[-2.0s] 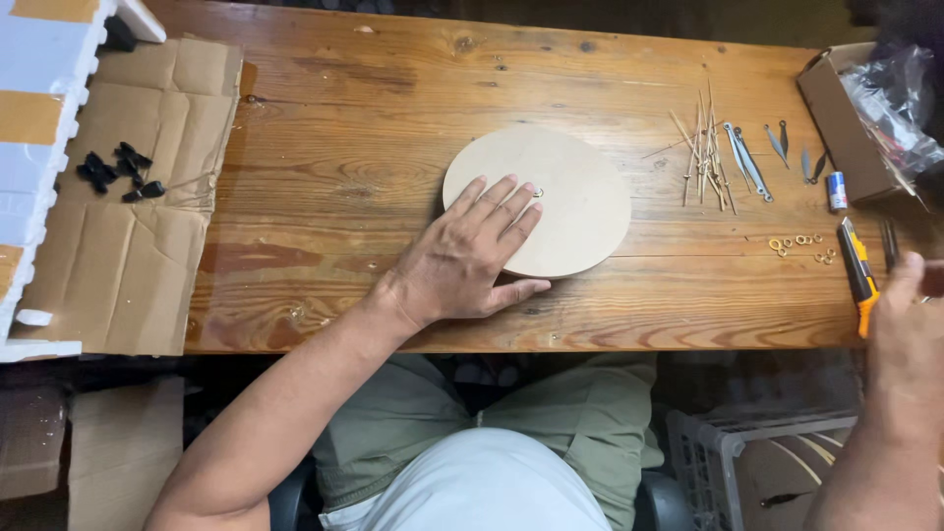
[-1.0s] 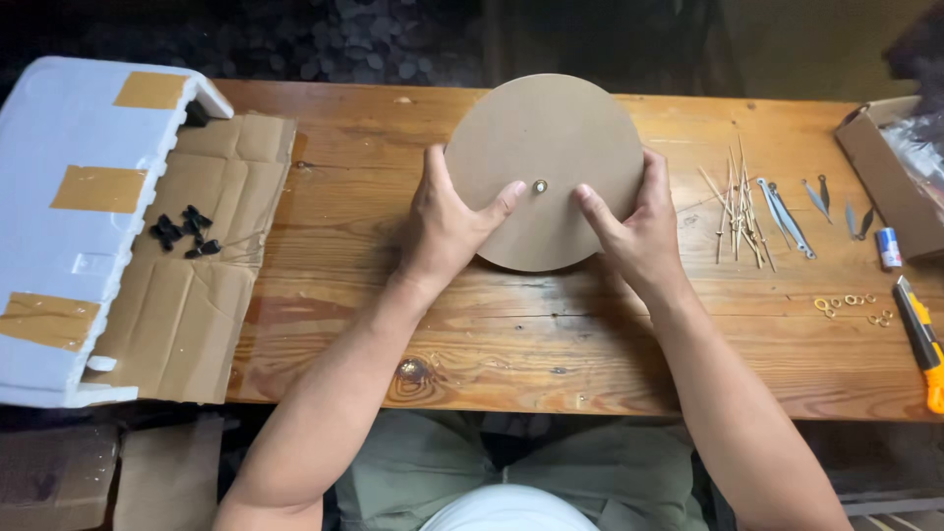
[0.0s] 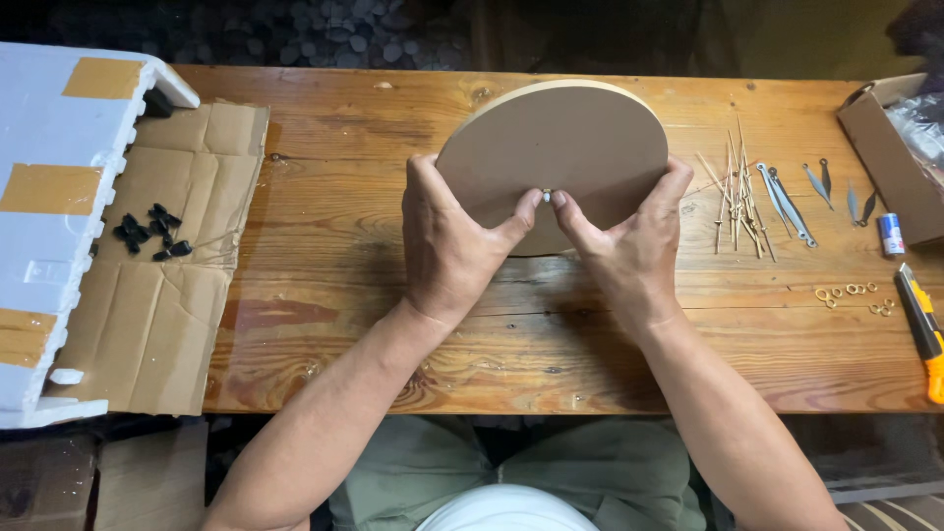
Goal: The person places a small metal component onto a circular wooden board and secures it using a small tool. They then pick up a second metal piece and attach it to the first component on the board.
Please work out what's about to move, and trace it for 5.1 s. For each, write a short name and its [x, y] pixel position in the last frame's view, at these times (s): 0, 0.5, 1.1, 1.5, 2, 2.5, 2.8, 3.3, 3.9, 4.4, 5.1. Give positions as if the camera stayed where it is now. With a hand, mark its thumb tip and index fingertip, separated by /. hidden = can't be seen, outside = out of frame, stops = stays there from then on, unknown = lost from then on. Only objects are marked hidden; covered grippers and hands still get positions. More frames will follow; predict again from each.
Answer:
round wooden clock board: [552, 168] [553, 178] [552, 192] [541, 189] [532, 193] [518, 210] [511, 204] [557, 163] [534, 206] [533, 213] [527, 220]
black square clock movement: hidden [545, 162] [545, 170] [537, 170] [536, 176] [492, 199] [492, 196] hidden hidden hidden hidden
left hand: [538, 198]/[446, 156] [532, 196]/[448, 177] [487, 183]/[451, 196] [505, 217]/[495, 165] [505, 242]/[534, 198] [526, 228]/[471, 175] [516, 222]/[463, 154] [474, 178]/[445, 117] [448, 151]/[448, 159] [442, 152]/[451, 164] [442, 165]/[447, 183]
right hand: [553, 197]/[646, 155] [575, 189]/[649, 169] [618, 177]/[641, 186] [614, 184]/[631, 196] [612, 213]/[601, 210] [577, 224]/[574, 249] [571, 224]/[568, 244] [623, 191]/[660, 186] [617, 169]/[615, 168] [623, 173]/[616, 161] [606, 187]/[595, 174]

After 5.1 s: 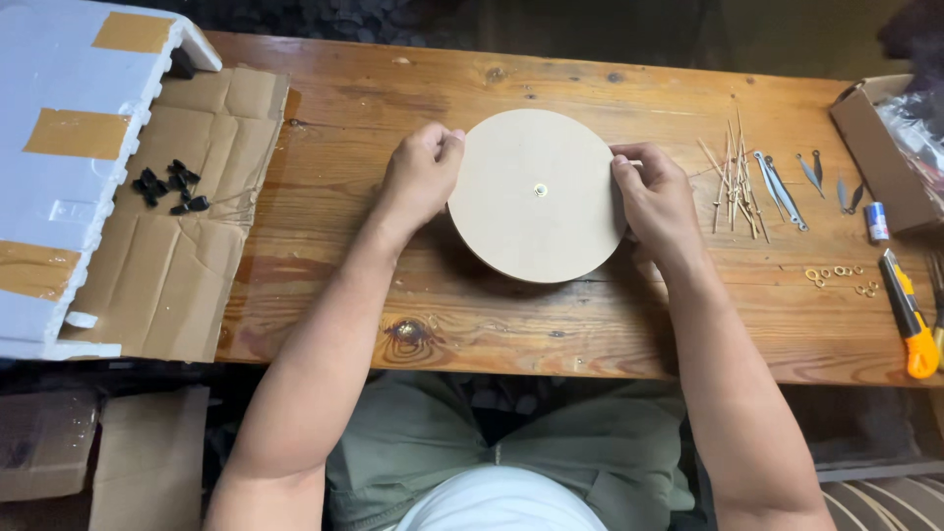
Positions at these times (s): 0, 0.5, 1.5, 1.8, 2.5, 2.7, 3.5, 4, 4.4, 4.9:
round wooden clock board: [537, 195] [548, 227] [536, 241] stops
black leaf-shaped clock hand: [810, 174] [810, 174] [810, 174] [808, 171] [805, 164] [800, 117] [559, 161] [543, 144] [558, 157] [557, 154]
left hand: [458, 137]/[462, 156] [466, 169]/[466, 179] [462, 188]/[453, 193] [465, 189]/[455, 195] [473, 185]/[439, 198] [493, 148]/[473, 167] [552, 163]/[551, 159] [525, 133]/[524, 139] [546, 155]/[545, 147] [523, 128]/[529, 145]
right hand: [615, 163]/[605, 151] [631, 192]/[623, 182] [833, 170]/[829, 169] [807, 168]/[818, 172] [816, 169]/[817, 180] [805, 122]/[816, 126] [568, 173]/[573, 154] [590, 146]/[583, 129] [565, 165]/[566, 161] [570, 164]/[574, 162]

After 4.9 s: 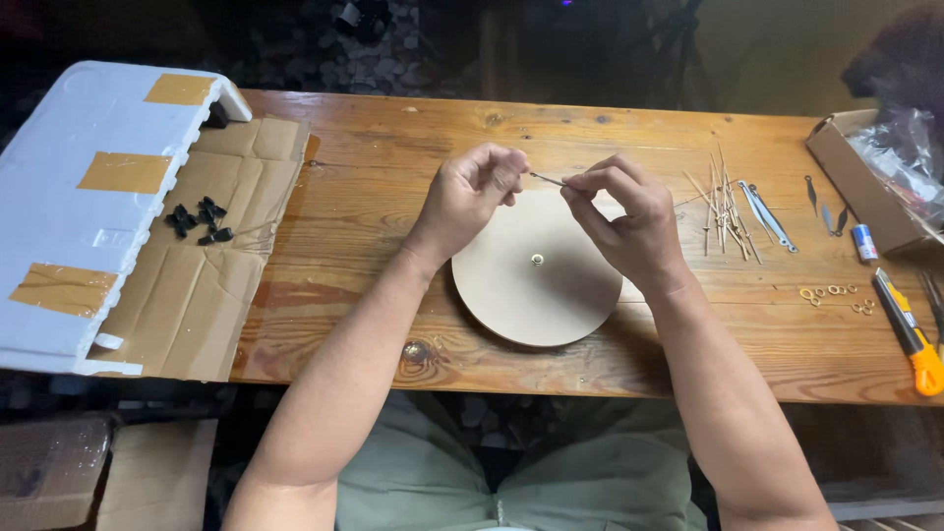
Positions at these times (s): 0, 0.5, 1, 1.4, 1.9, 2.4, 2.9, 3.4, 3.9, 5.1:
round wooden clock board: [537, 265] [537, 265] [537, 265] [537, 265] [537, 265] [537, 265] [537, 265] [537, 266] [540, 291] [544, 294]
black leaf-shaped clock hand: [552, 180] [555, 184] [557, 188] [577, 204] [547, 180] [555, 188] [543, 241] [601, 238] [602, 271] [568, 289]
left hand: [519, 157]/[526, 174] [532, 171]/[535, 177] [537, 184]/[536, 182] [551, 196]/[553, 194] [523, 171]/[523, 176] [535, 178]/[528, 192] [535, 236]/[533, 251] [541, 366]/[539, 316] [544, 385]/[549, 351] [525, 299]/[533, 293]
right hand: [565, 189]/[567, 187] [561, 193]/[563, 181] [572, 190]/[571, 194] [557, 203]/[562, 203] [610, 168]/[604, 182] [571, 196]/[573, 192] [553, 247]/[552, 249] [596, 244]/[600, 230] [595, 276]/[601, 261] [557, 295]/[556, 284]

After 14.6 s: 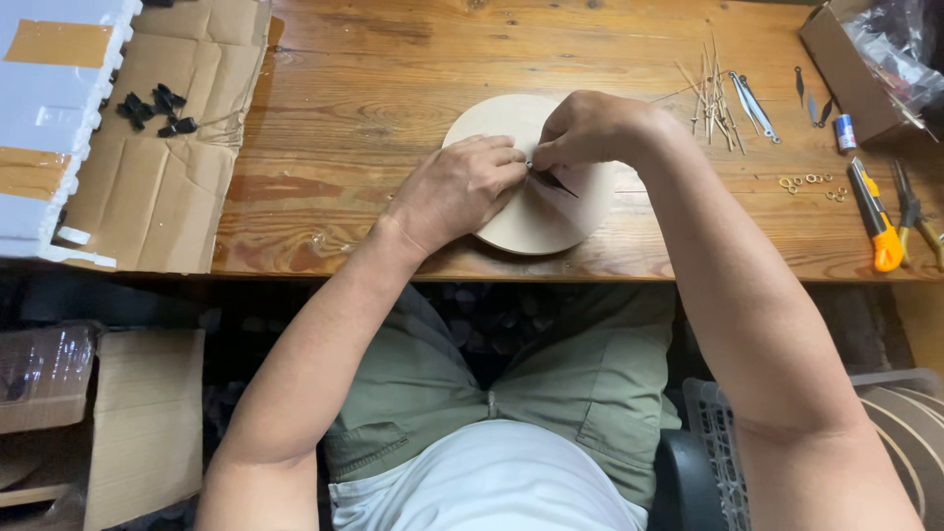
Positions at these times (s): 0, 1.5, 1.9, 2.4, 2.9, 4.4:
black leaf-shaped clock hand: [550, 180] [549, 180] [549, 180] [549, 179] [545, 183] [529, 185]
left hand: [517, 174]/[510, 185] [519, 173]/[518, 182] [520, 172]/[514, 183] [518, 178]/[521, 177] [523, 168]/[521, 170] [525, 163]/[521, 165]

